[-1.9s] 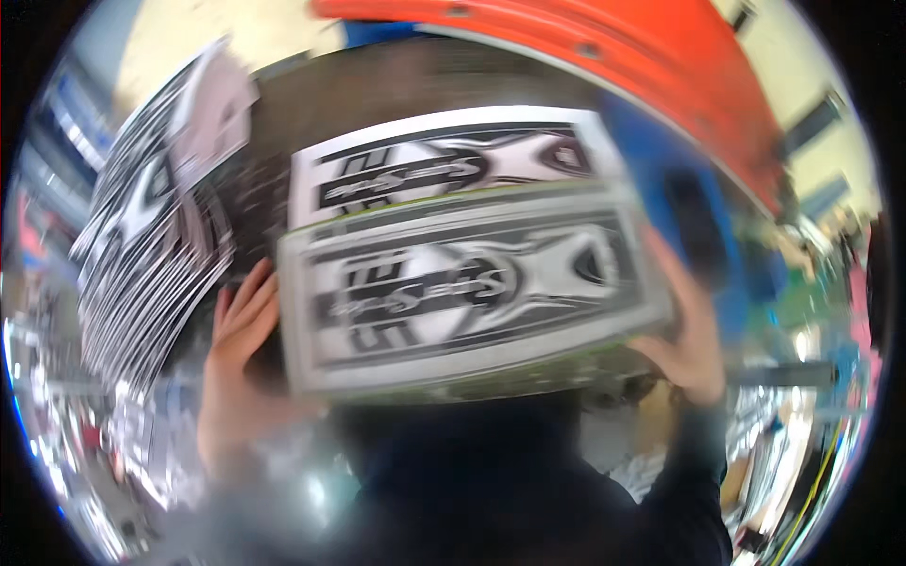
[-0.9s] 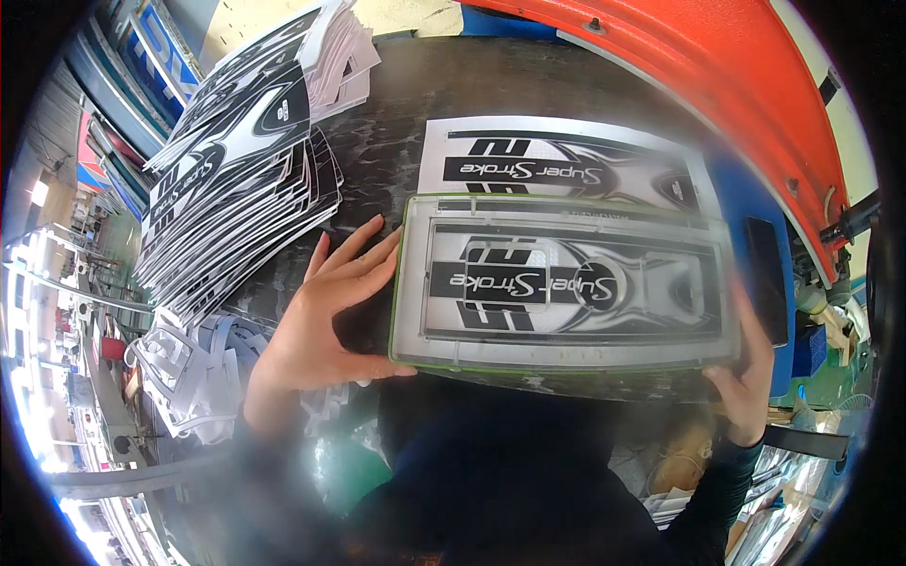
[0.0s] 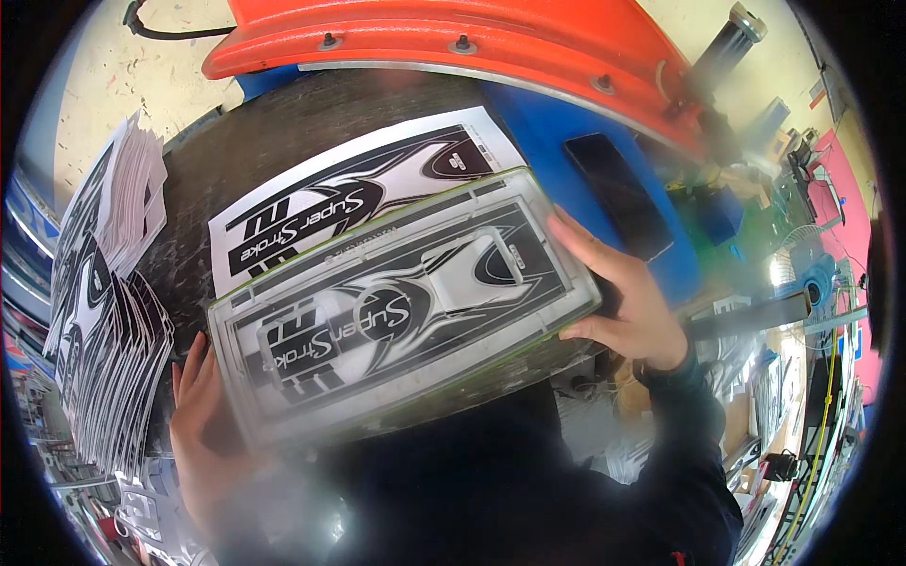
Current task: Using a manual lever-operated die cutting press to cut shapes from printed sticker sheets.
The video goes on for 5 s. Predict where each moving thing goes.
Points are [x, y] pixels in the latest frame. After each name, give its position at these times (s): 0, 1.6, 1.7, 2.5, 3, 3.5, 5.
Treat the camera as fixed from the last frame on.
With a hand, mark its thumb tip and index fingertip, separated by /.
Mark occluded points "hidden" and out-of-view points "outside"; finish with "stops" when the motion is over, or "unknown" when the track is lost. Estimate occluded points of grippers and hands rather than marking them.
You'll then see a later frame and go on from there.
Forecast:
clear cutting die with green edge: [403, 308] [312, 342] [308, 346] [321, 411] stops
orange press swing head with handles: [460, 40] [460, 40] [460, 40] outside [450, 38] [433, 191] [450, 156]
left hand: [293, 451]/[230, 349] [292, 450]/[238, 337] [292, 449]/[237, 336] [231, 407]/[186, 331] [190, 501]/[79, 296] unknown
right hand: [560, 339]/[553, 222] [582, 318]/[578, 211] [586, 315]/[578, 209] [705, 35]/[700, 45] [722, 173]/[696, 102] unknown

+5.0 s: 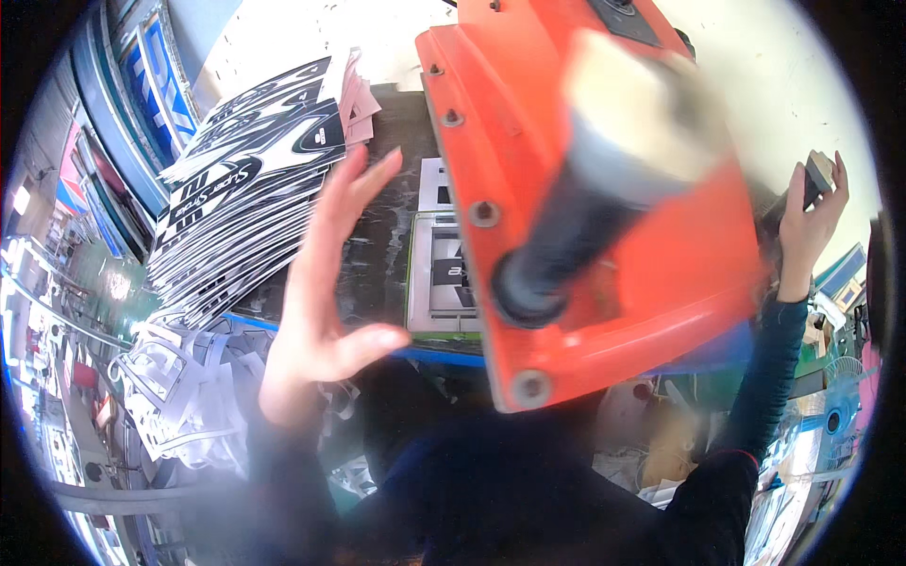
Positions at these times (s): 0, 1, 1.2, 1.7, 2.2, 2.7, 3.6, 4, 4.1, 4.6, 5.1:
clear cutting die with green edge: [442, 276] [442, 276] [442, 276] [552, 255] [667, 160] [734, 147] [678, 153] [553, 225] [539, 244] [515, 257] [514, 260]
orange press swing head with handles: [602, 198] [641, 92] [641, 96] [644, 117] stops
white-bordered printed sticker sheet: [435, 191] [435, 191] [435, 191] [435, 191] [435, 191] [435, 191] [548, 300] [535, 333] stops
black-and-white SuperStroke cut-out: hidden hidden hidden hidden [548, 276] [266, 107] [255, 161] stops
left hand: [422, 349]/[342, 158] [420, 347]/[412, 242] [418, 348]/[412, 244] [413, 333]/[404, 222] [458, 260]/[452, 232] [146, 148]/[146, 140] [514, 371]/[531, 286] [409, 315]/[413, 228] [412, 322]/[409, 219] [405, 335]/[407, 231] unknown
right hand: [800, 162]/[831, 155] [821, 158]/[795, 156] [791, 162]/[792, 165] [596, 337]/[619, 279] [693, 285]/[680, 248] [739, 282]/[707, 250] [706, 286]/[726, 247] [612, 310]/[647, 259] [600, 321]/[634, 266] [583, 330]/[614, 278] [582, 331]/[611, 279]

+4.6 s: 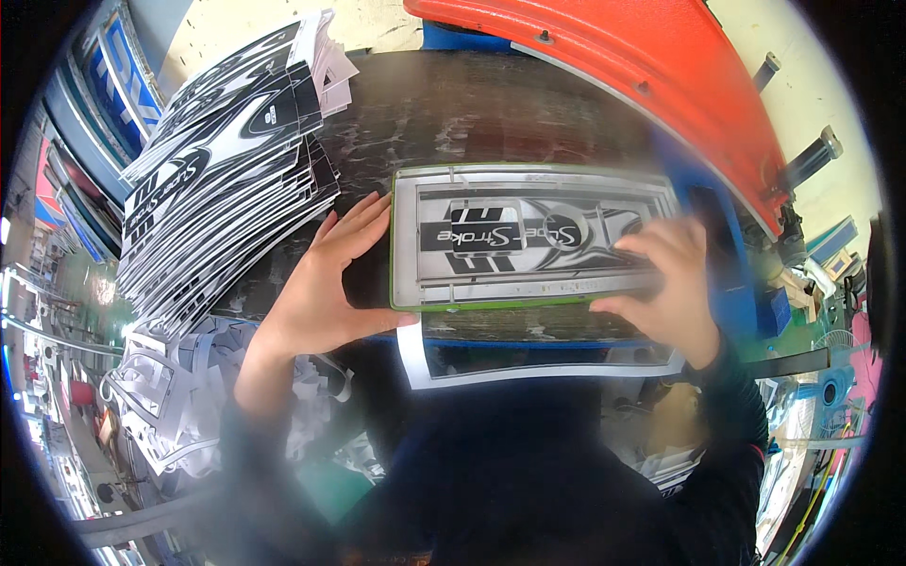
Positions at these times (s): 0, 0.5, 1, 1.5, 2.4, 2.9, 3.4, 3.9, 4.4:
clear cutting die with green edge: [535, 238] [532, 240] [541, 242] [556, 244] [555, 246] [559, 241] [535, 238] stops
right hand: [595, 308]/[628, 251] [594, 308]/[624, 252] [637, 305]/[665, 207] [651, 304]/[668, 221] [647, 308]/[668, 221] [649, 309]/[668, 222] [666, 300]/[680, 221] stops

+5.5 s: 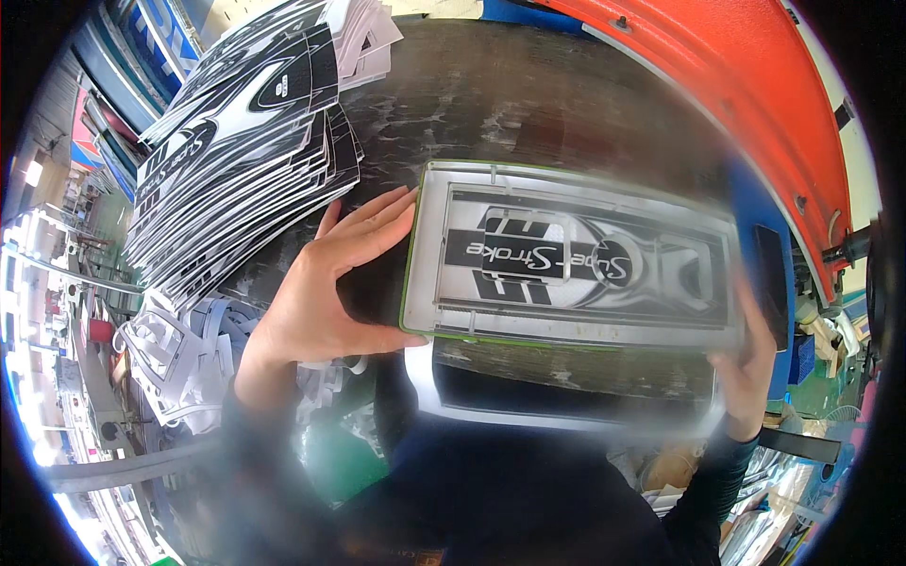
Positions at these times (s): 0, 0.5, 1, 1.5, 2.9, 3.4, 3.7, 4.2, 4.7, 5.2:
orange press swing head with handles: [743, 92] [743, 92] [743, 92] [743, 92] [738, 116] [712, 188] [638, 168] [626, 186] [652, 178] [732, 112]
left hand: [406, 341]/[420, 210] [404, 341]/[418, 212] [399, 337]/[426, 220] [410, 320]/[422, 198] [405, 234]/[397, 70] unknown
right hand: [713, 354]/[737, 273] [714, 353]/[737, 273] [712, 358]/[736, 276] [840, 282]/[856, 261] [865, 305]/[861, 257] unknown

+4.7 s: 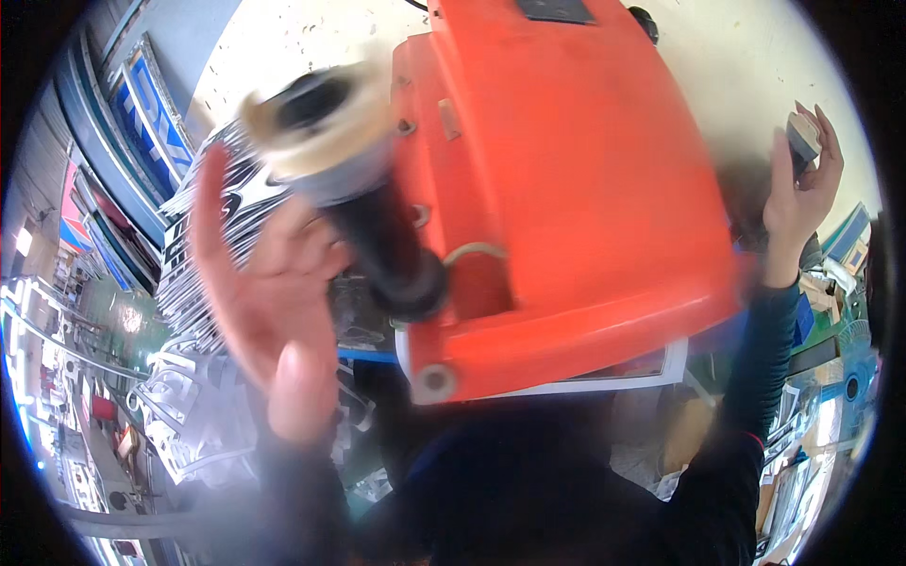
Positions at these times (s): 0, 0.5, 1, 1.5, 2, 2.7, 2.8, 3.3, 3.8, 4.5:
clear cutting die with green edge: [525, 265] [525, 265] [525, 265] [525, 265] [518, 263] [571, 156] [657, 130] [693, 160] [721, 128] [698, 117]
orange press swing head with handles: [566, 191] [610, 116] [622, 76] [618, 84] [536, 27] stops
white-bordered printed sticker sheet: [595, 379] [595, 379] [595, 379] [595, 379] [595, 379] [595, 379] [525, 307] [561, 305] [542, 313] [523, 316]
black-and-white SuperStroke cut-out: hidden hidden hidden hidden hidden [527, 268] [533, 267] [543, 272] [396, 163] [245, 196]
left hand: [321, 358]/[219, 163] [418, 338]/[363, 218] [412, 343]/[373, 224] [413, 349]/[372, 228] [418, 346]/[374, 222] [432, 281]/[419, 208] [438, 272]/[430, 218] [424, 295]/[437, 274] [241, 217]/[238, 199] [394, 373]/[391, 333]
right hand: [779, 127]/[811, 109] [823, 167]/[801, 122] [789, 115]/[783, 127] [744, 138]/[759, 129] [588, 327]/[605, 266] [643, 281]/[652, 236] [680, 261]/[659, 225] [721, 253]/[671, 212] [726, 247]/[692, 217] [745, 232]/[720, 196]

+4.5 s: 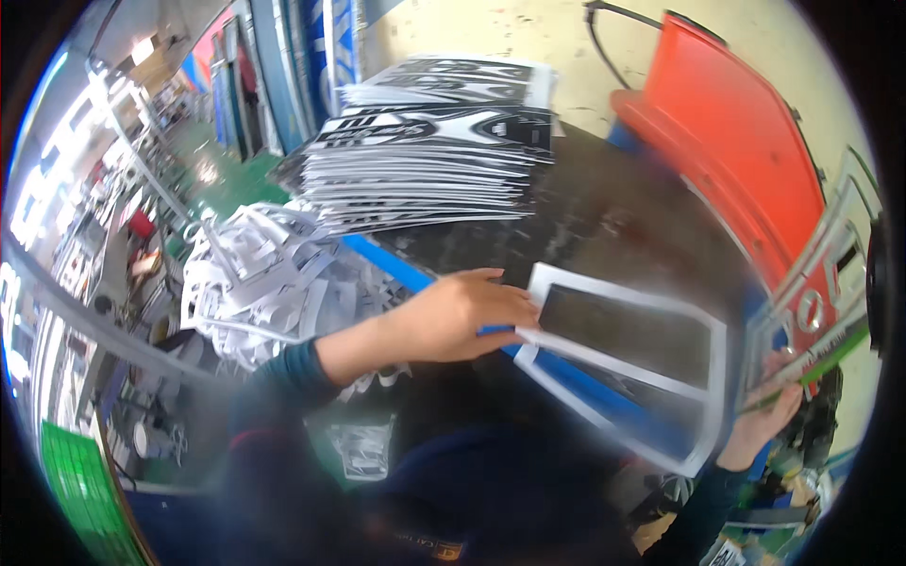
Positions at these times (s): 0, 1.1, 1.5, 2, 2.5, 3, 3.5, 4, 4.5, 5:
clear cutting die with green edge: [810, 290] [807, 299] [812, 310] [820, 323] [836, 367] [733, 281] [653, 327] [642, 334] [641, 334] [635, 336]
white-bordered printed sticker sheet: [453, 81] [491, 76] [498, 75] [681, 88] [669, 309] [657, 297] stops
left hand: [513, 342]/[535, 309] [438, 100]/[436, 92] [440, 90]/[435, 83] [589, 31]/[607, 21] [595, 358]/[633, 352] [570, 315]/[604, 269] [527, 339]/[574, 247] [519, 338]/[565, 254] [518, 336]/[563, 255] unknown
right hand: [795, 397]/[792, 361] [773, 409]/[775, 376] [770, 411]/[774, 381] [774, 406]/[770, 372] [804, 432]/[798, 401] [734, 396]/[767, 370] [669, 406]/[709, 369] [659, 407]/[697, 370] stops

